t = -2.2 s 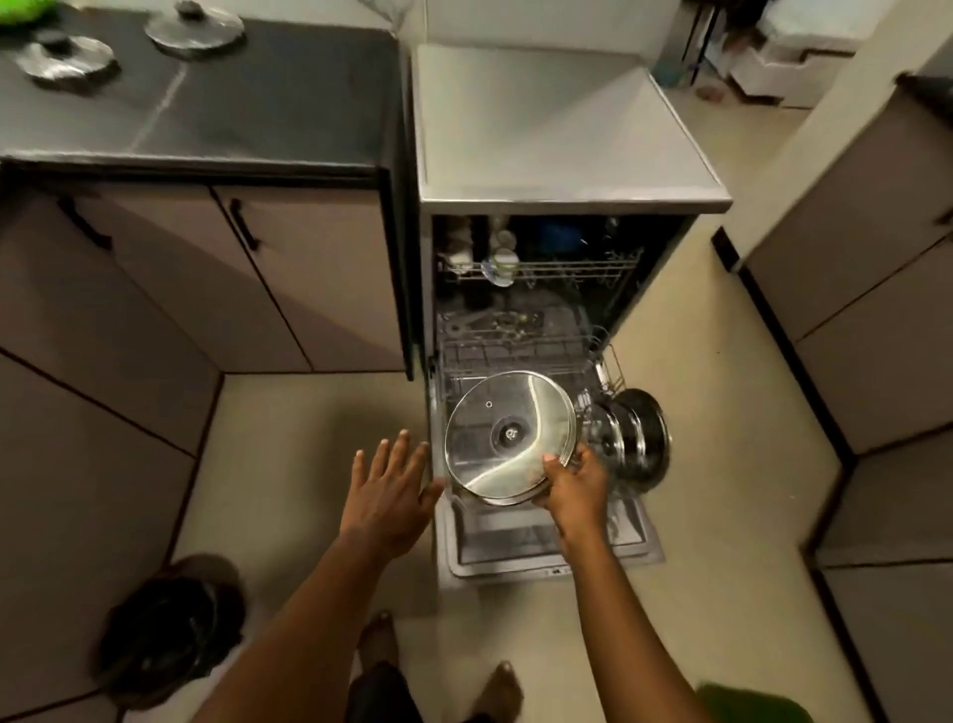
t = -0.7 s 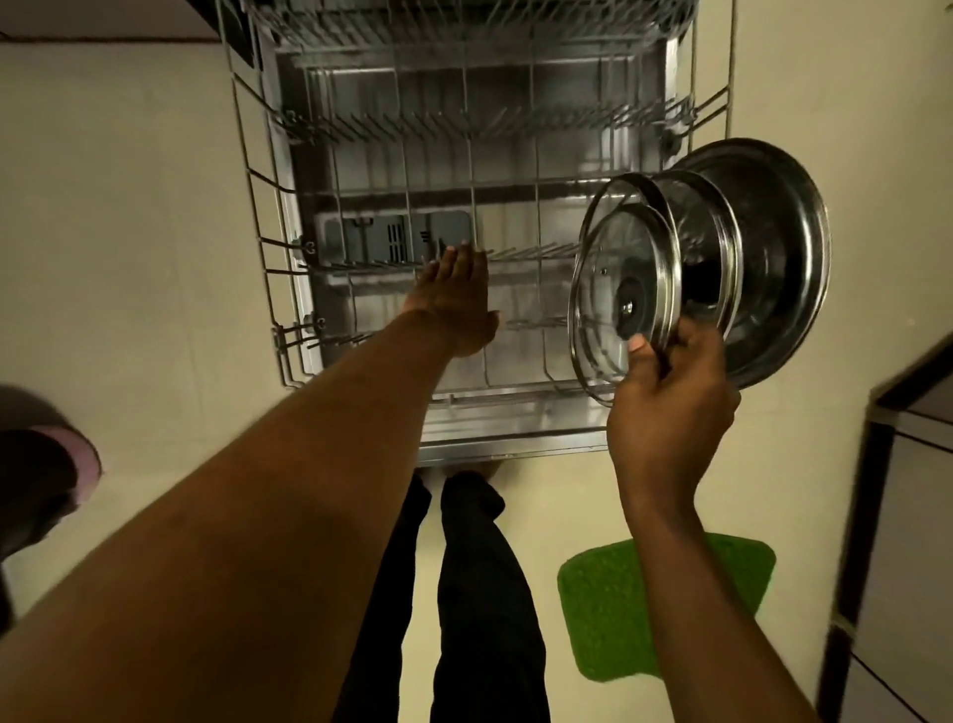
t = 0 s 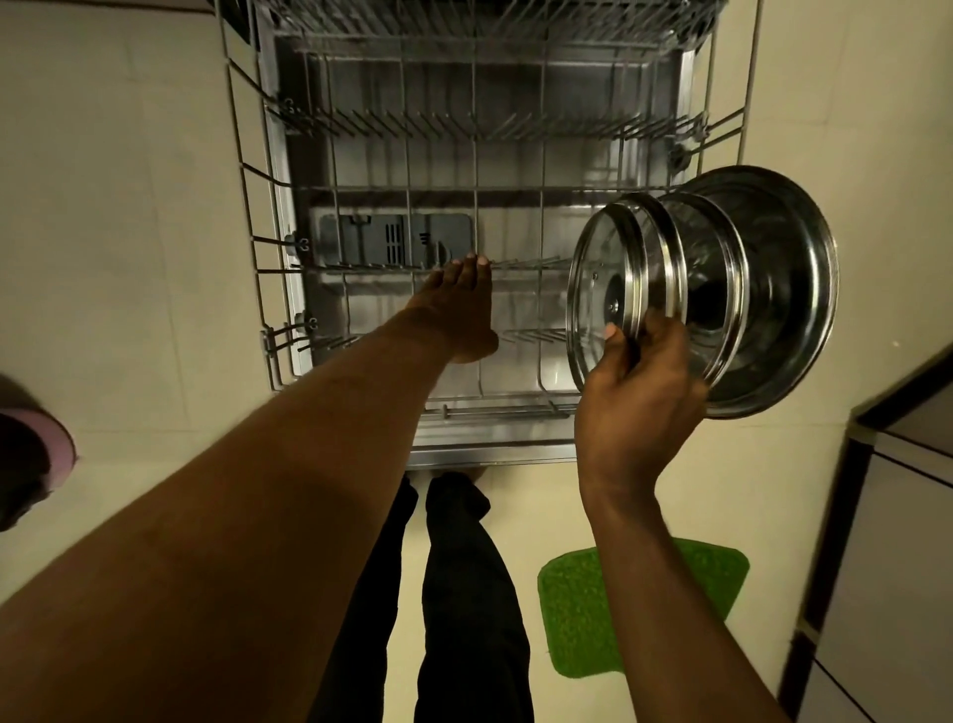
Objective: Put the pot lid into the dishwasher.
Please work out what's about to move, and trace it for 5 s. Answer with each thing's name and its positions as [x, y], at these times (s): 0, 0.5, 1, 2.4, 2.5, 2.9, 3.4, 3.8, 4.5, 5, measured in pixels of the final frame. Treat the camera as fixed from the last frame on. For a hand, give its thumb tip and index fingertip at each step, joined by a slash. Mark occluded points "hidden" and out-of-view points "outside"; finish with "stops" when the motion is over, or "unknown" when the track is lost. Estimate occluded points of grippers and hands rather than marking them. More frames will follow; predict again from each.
medium glass pot lid: [606, 301] [607, 287] [590, 266] [578, 306] [576, 311] [590, 354] [590, 354] hidden hidden hidden
left hand: [489, 329]/[479, 251] [491, 325]/[482, 250] [490, 328]/[482, 250] [466, 332]/[472, 255] [455, 341]/[459, 264] [354, 452]/[331, 347] unknown
right hand: [622, 324]/[644, 311] [628, 274]/[644, 272] [631, 292]/[630, 278] [605, 325]/[623, 303] [582, 330]/[616, 296] [430, 427]/[468, 355] unknown

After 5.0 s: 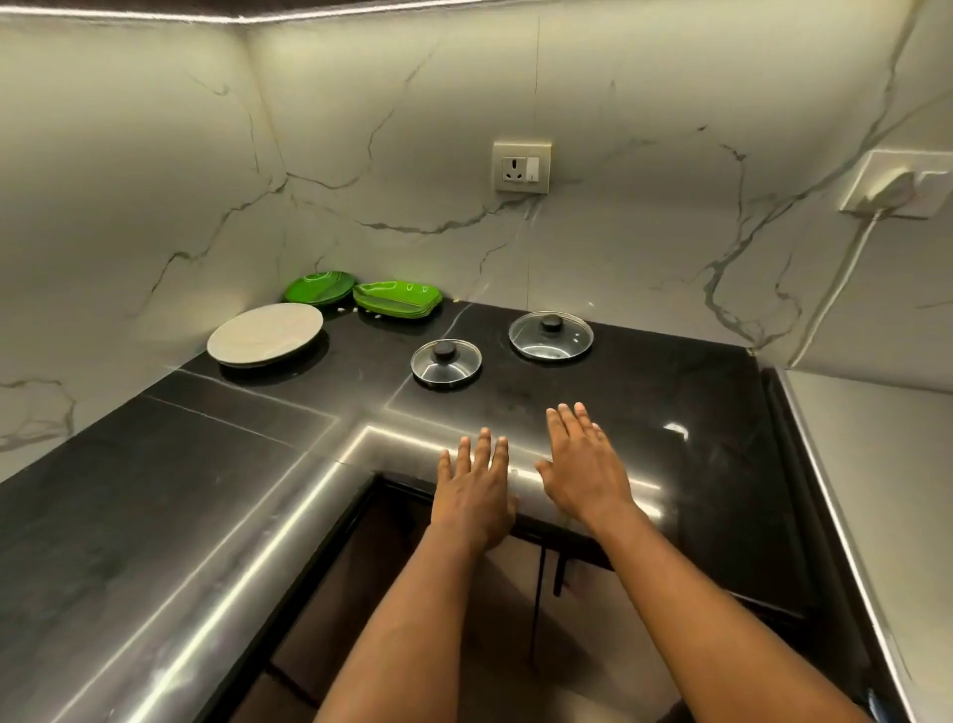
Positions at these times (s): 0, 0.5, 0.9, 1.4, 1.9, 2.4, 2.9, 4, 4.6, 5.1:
medium glass pot lid: [551, 335] [551, 335] [551, 335] [548, 332] [547, 320] [591, 319] [620, 392] outside outside outside
left hand: [513, 488]/[500, 428] [519, 413]/[503, 373] [520, 405]/[507, 366] [528, 388]/[524, 378] [520, 396]/[522, 375] [520, 409]/[521, 376] [560, 409]/[535, 379] outside outside outside
right hand: [535, 451]/[551, 396] [532, 384]/[543, 348] [531, 367]/[538, 358] [538, 357]/[537, 337] [533, 342]/[526, 327] [611, 321]/[613, 317] [648, 425]/[653, 415] outside outside outside

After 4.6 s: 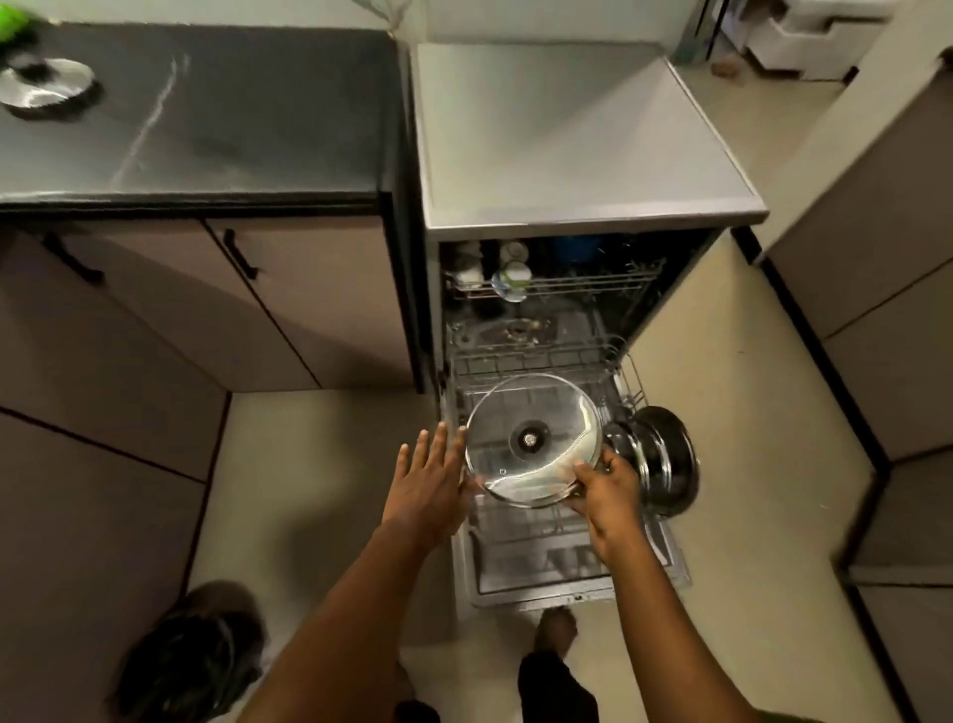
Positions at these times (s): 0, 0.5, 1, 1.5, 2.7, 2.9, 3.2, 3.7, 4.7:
medium glass pot lid: [533, 440] [616, 468] [594, 459] [591, 451] [575, 466] [575, 466] [575, 465] [575, 465] hidden
left hand: [485, 469]/[465, 420] [555, 508]/[536, 475] [547, 483]/[533, 455] [535, 484]/[522, 458] [524, 490]/[516, 456] [519, 491]/[511, 461] [508, 509]/[497, 477] [503, 482]/[481, 441] [22, 264]/outside
right hand: [579, 465]/[584, 448] [634, 471]/[638, 461] [607, 463]/[611, 455] [601, 457]/[607, 450] [588, 465]/[594, 459] [586, 463]/[592, 463] [559, 479]/[570, 464] [533, 459]/[542, 414] [52, 207]/[11, 105]

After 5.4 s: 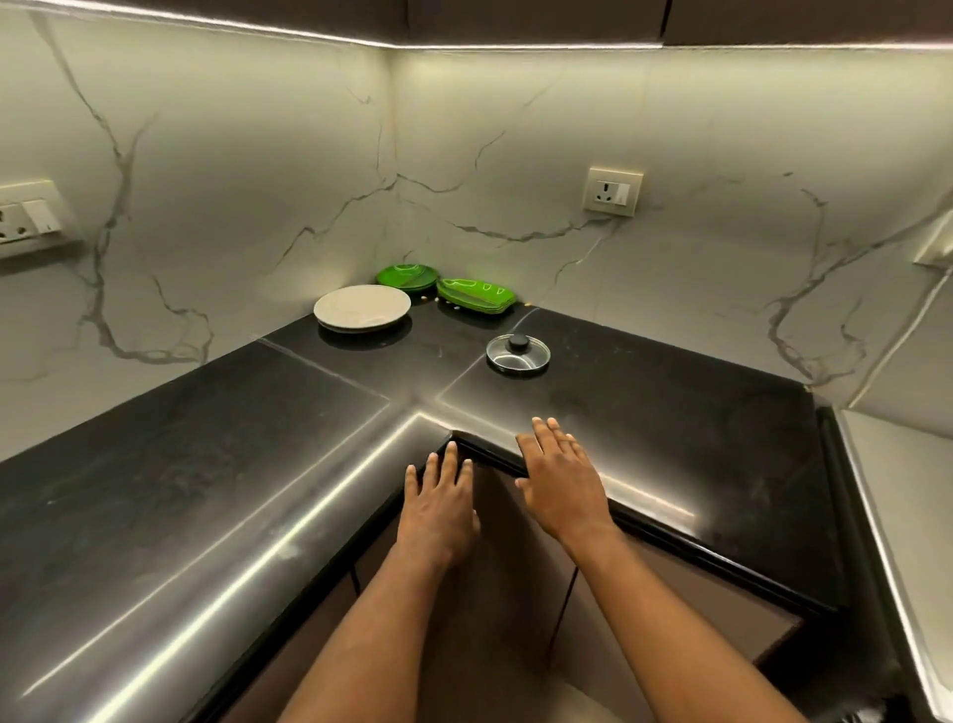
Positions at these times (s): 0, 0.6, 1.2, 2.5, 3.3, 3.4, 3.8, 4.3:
small glass pot lid: [518, 353] [518, 353] [516, 351] [554, 364] [566, 396] [572, 403] [595, 448] [639, 654]
left hand: [471, 501]/[464, 445] [482, 410]/[470, 379] [494, 392]/[479, 363] [493, 384]/[481, 363] [511, 400]/[499, 370] [519, 414]/[505, 381] [527, 491]/[515, 444] [547, 710]/[531, 621]
right hand: [515, 472]/[517, 424] [505, 397]/[507, 373] [515, 381]/[513, 371] [578, 348]/[570, 356] [584, 405]/[588, 401] [592, 413]/[595, 410] [630, 469]/[631, 464] [703, 722]/[705, 722]

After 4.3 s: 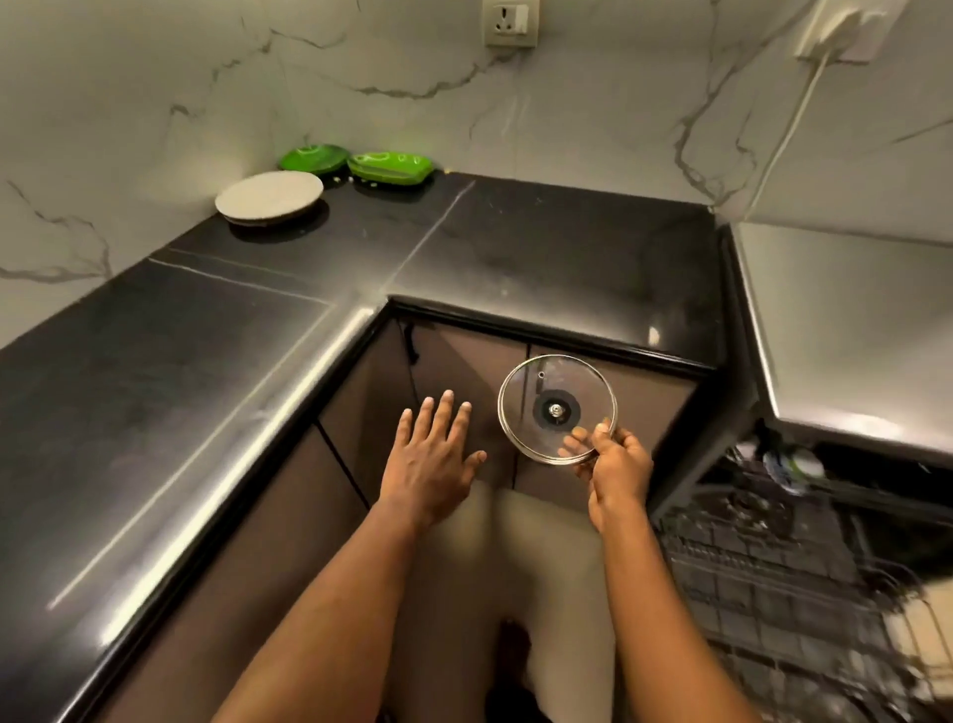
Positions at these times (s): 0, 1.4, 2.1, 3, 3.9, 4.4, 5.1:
small glass pot lid: [557, 410] outside outside outside outside outside outside
left hand: [486, 452]/[467, 400] outside/[771, 702] [742, 719]/[727, 670] outside/[728, 671] outside/[729, 670] outside/[728, 669] outside/[738, 676]
right hand: [602, 435]/[602, 432] outside outside outside outside outside/[830, 717] outside/[809, 696]

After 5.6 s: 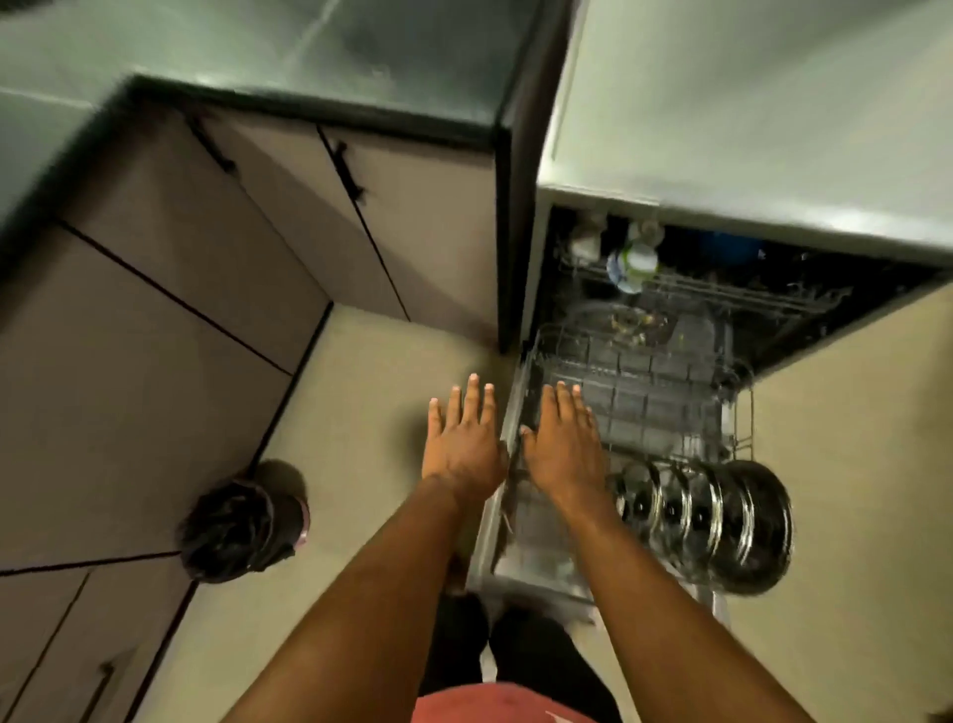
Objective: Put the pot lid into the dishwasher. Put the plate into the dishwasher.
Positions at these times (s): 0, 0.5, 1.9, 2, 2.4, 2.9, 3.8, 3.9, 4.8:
white plate with pink flowers: hidden outside outside outside outside outside outside outside [136, 28]
left hand: [500, 428]/[481, 373] [286, 273]/[247, 207] outside outside [21, 19]/outside [48, 38]/outside [49, 37]/outside [47, 32]/outside [16, 54]/[1, 41]
right hand: [521, 415]/[550, 371] [313, 254]/[333, 185] outside outside outside outside outside outside [184, 56]/[188, 42]

